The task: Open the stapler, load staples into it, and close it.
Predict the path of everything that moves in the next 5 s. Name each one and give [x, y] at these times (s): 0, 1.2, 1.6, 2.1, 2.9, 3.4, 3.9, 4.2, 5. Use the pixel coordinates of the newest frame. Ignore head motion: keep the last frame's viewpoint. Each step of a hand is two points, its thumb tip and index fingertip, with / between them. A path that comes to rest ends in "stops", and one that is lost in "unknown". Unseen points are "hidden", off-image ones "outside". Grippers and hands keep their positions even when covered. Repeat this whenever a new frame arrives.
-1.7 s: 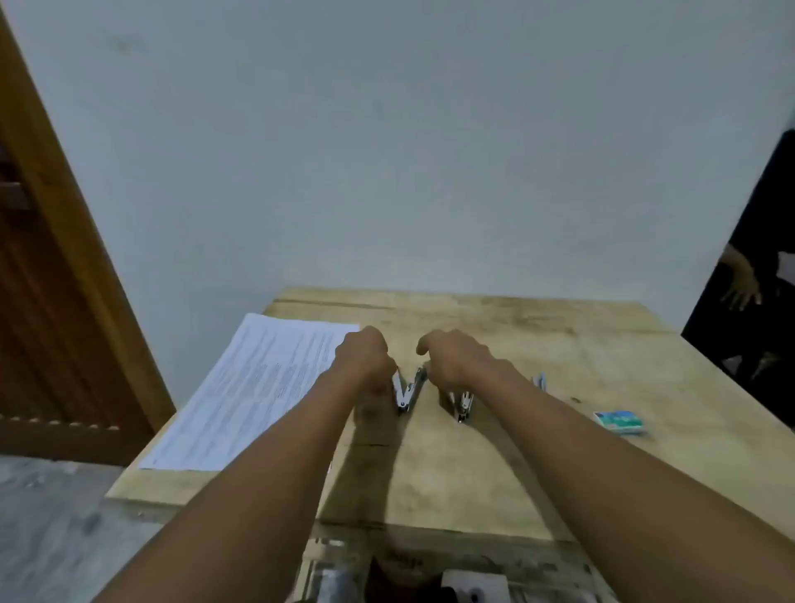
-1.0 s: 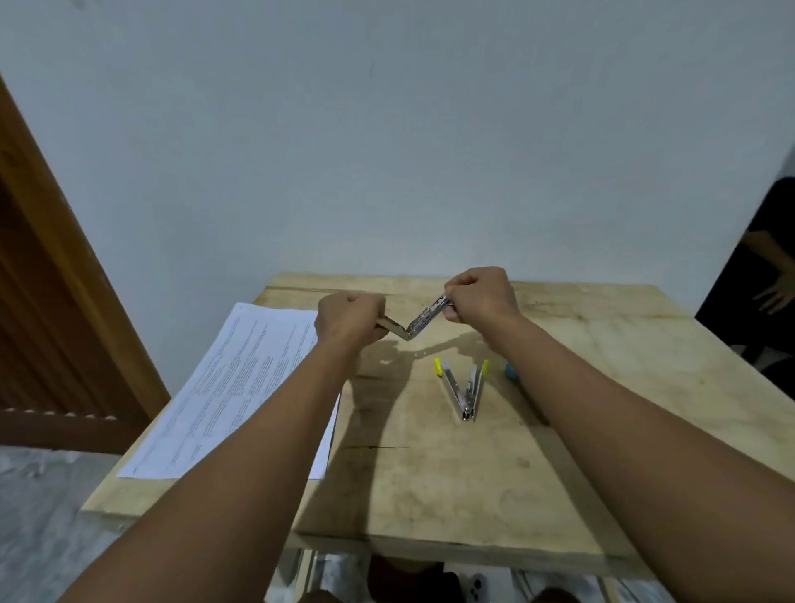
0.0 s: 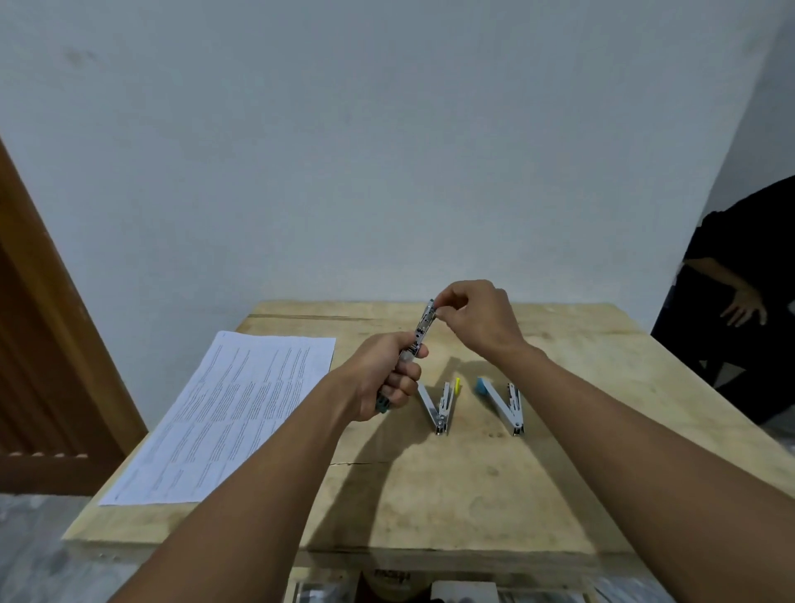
green-tipped metal stapler: [407, 353] [391, 367] [394, 364] [400, 371] [418, 348] [397, 379] [385, 444] [410, 457] [432, 456]
left hand: [413, 341]/[419, 353] [395, 366]/[396, 369] [396, 362]/[398, 371] [405, 365]/[404, 374] [411, 346]/[396, 366] [407, 370]/[391, 386] [388, 432]/[388, 440] [391, 441]/[396, 449] [427, 466]/[423, 441]
right hand: [440, 309]/[433, 309] [420, 342]/[404, 308] [448, 330]/[422, 314] [453, 340]/[419, 337] [460, 330]/[436, 346] [435, 373]/[427, 349] [433, 442]/[439, 444] [433, 465]/[444, 460] [467, 472]/[478, 451]

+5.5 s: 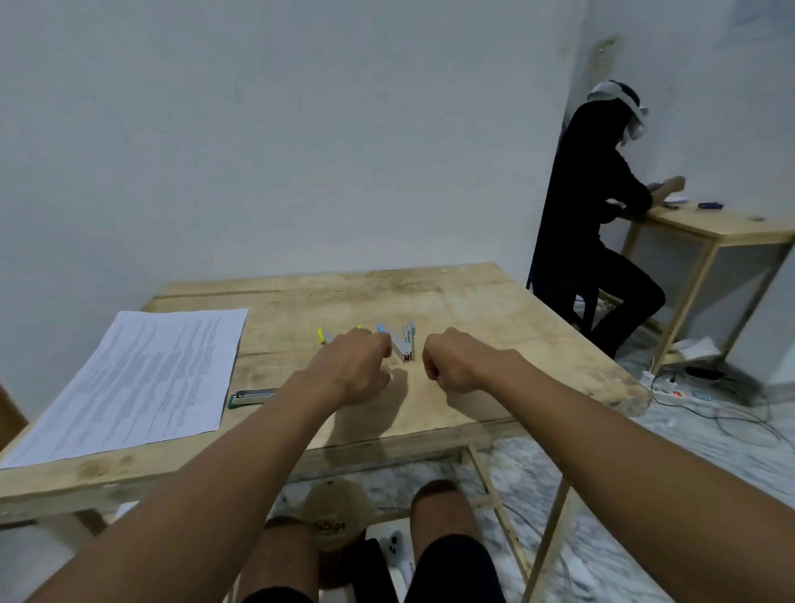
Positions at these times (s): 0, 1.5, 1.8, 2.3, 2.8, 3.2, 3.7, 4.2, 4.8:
strip of metal staples: hidden hidden hidden hidden hidden hidden hidden [413, 325] [357, 336]
left hand: [388, 371]/[385, 348] [436, 342]/[439, 342] [438, 352]/[448, 345] [442, 348]/[442, 349] [441, 343]/[441, 342] [448, 352]/[437, 345] [442, 334]/[443, 334] [404, 325]/[407, 325] [349, 336]/[348, 324]
right hand: [442, 370]/[433, 374] [470, 338]/[470, 343] [472, 340]/[471, 345] [470, 339]/[471, 344] [471, 339]/[471, 345] [470, 339]/[471, 344] [470, 336]/[471, 341] [430, 319]/[429, 325] [359, 338]/[366, 347]

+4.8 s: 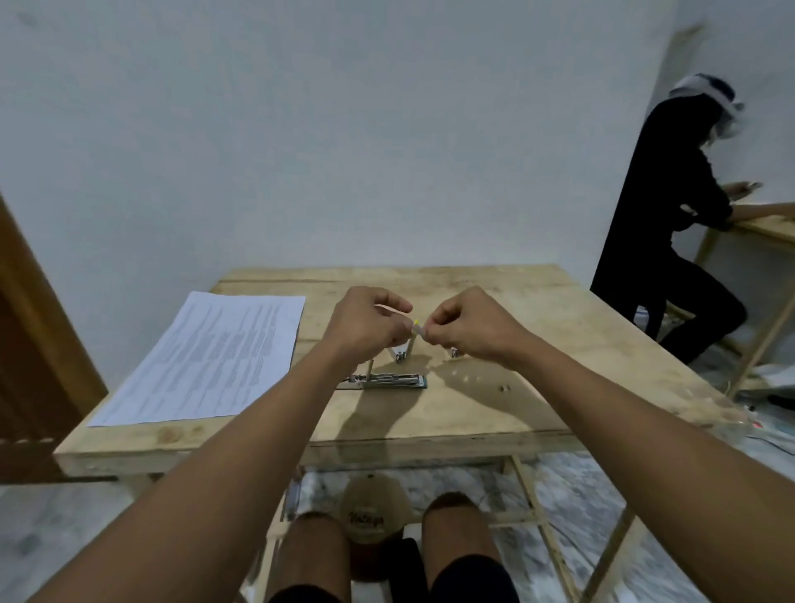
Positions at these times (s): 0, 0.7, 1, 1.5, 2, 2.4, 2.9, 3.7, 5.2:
strip of metal staples: [417, 329] [389, 332] [386, 339] [381, 375] [378, 378] [380, 379] hidden hidden hidden
left hand: [410, 329]/[409, 317] [383, 326]/[375, 343] [376, 335]/[373, 338] [370, 378]/[366, 370] [370, 380]/[366, 370] [368, 380]/[358, 357] [366, 380]/[354, 361] [378, 377]/[380, 375] [339, 366]/[343, 337]
right hand: [420, 331]/[427, 341] [395, 339]/[392, 338] [394, 345]/[392, 344] [391, 378]/[389, 374] [385, 379]/[382, 374] [390, 368]/[379, 368] [424, 367]/[405, 377] [405, 378]/[400, 372] [409, 382]/[399, 359]

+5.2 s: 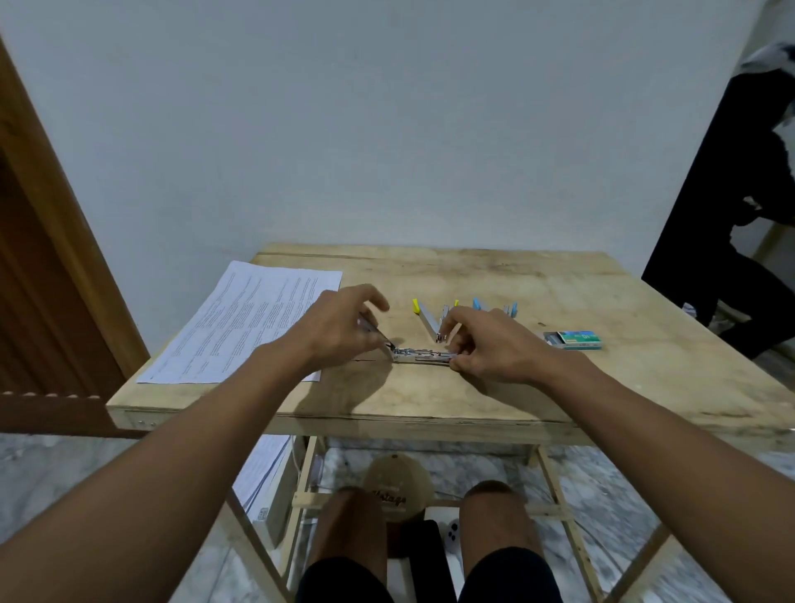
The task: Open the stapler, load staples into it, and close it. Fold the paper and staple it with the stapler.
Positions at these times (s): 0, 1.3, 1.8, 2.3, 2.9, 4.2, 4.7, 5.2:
green-tipped metal stapler: [404, 352] [445, 353] [425, 307] [409, 302] [360, 286] [376, 257] [356, 268] [357, 247]
printed white paper: [245, 321] [245, 321] [245, 321] [245, 321] [245, 321] [257, 284] [249, 267] [241, 229]
left hand: [381, 340]/[386, 311] [423, 340]/[427, 343] [423, 317]/[414, 300] [402, 279]/[392, 289] [269, 273]/[259, 282] unknown
right hand: [451, 361]/[442, 337] [459, 367]/[458, 323] [444, 342]/[444, 315] [429, 313]/[411, 320] [361, 308]/[365, 301] [349, 259]/[351, 243] [311, 273]/[323, 275] [317, 241]/[330, 240]

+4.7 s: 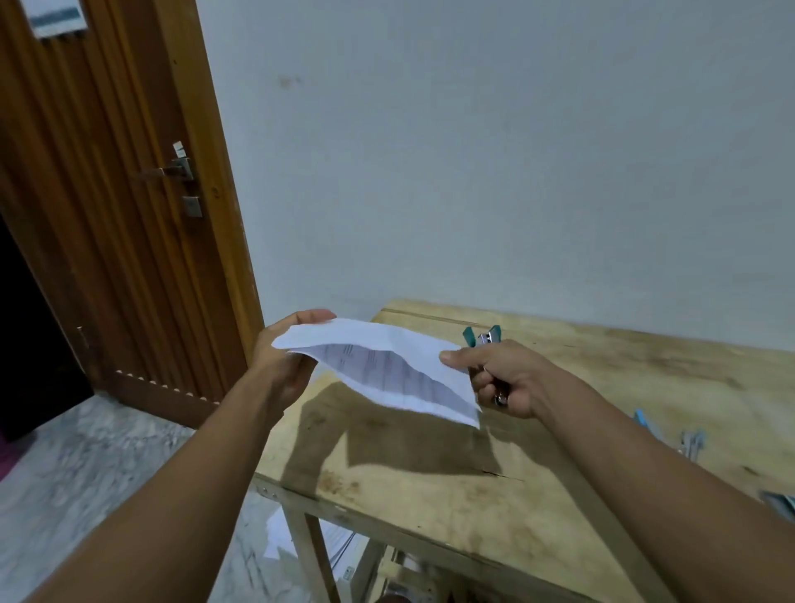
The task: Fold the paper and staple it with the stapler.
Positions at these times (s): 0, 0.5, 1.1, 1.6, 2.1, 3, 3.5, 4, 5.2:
green-tipped metal stapler: [491, 361] [494, 338] [478, 362] [468, 376] [463, 381] [469, 385] [473, 383] [497, 375] [440, 391]
printed white paper: [385, 363] [386, 328] [366, 303] [365, 297] [372, 297] [386, 298] [389, 295] [377, 306] [383, 379]
left hand: [310, 324]/[330, 319] [395, 340]/[400, 341] [401, 334]/[395, 331] [398, 331]/[389, 330] [406, 339]/[392, 350] [418, 338]/[408, 337] [418, 336]/[407, 337] [406, 342]/[397, 337] [328, 385]/[332, 389]
right hand: [440, 360]/[452, 363] [450, 326]/[465, 326] [440, 369]/[443, 357] [456, 392]/[441, 385] [447, 389]/[438, 384] [437, 358]/[442, 373] [434, 356]/[434, 364] [442, 359]/[458, 365] [426, 412]/[442, 406]

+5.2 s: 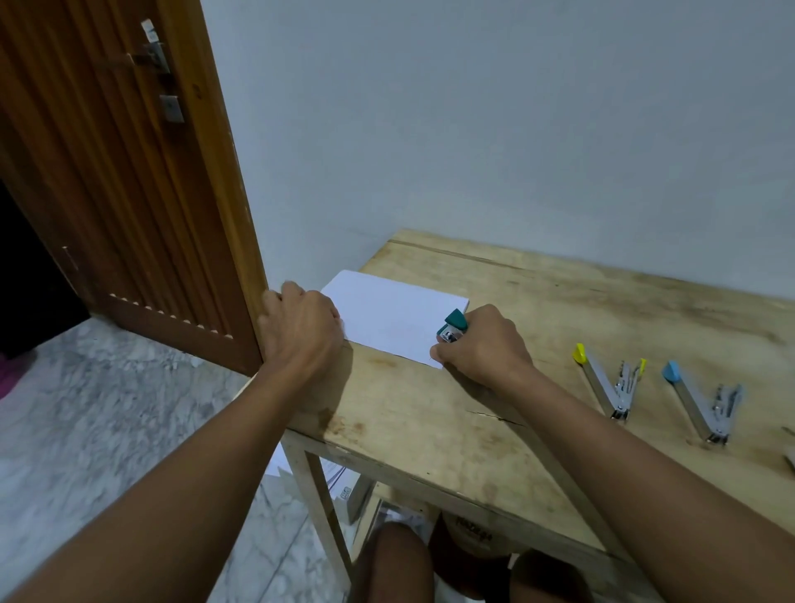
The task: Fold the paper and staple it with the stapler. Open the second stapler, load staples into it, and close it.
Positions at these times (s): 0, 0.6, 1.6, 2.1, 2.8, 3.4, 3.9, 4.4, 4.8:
green-tipped metal stapler: [455, 331] [499, 352] [510, 339] [512, 336] [515, 345] stops
yellow-tipped metal stapler: [614, 387] [614, 387] [614, 387] [614, 387] [617, 394] [613, 419] [628, 360] [649, 396] [653, 402]
left hand: [330, 318]/[334, 323] [362, 295]/[367, 284] [505, 355]/[492, 369] [512, 338]/[489, 334] [615, 356]/[597, 348] [599, 391]/[553, 341] [575, 374]/[589, 368] [677, 365]/[684, 394] [672, 365]/[683, 394]
right hand: [438, 353]/[455, 347] [473, 337]/[479, 337] [507, 330]/[515, 333] [524, 323]/[533, 333] [627, 344]/[632, 374] [624, 375]/[645, 391] [733, 340]/[710, 318] [713, 338]/[710, 335] [712, 334]/[708, 350]

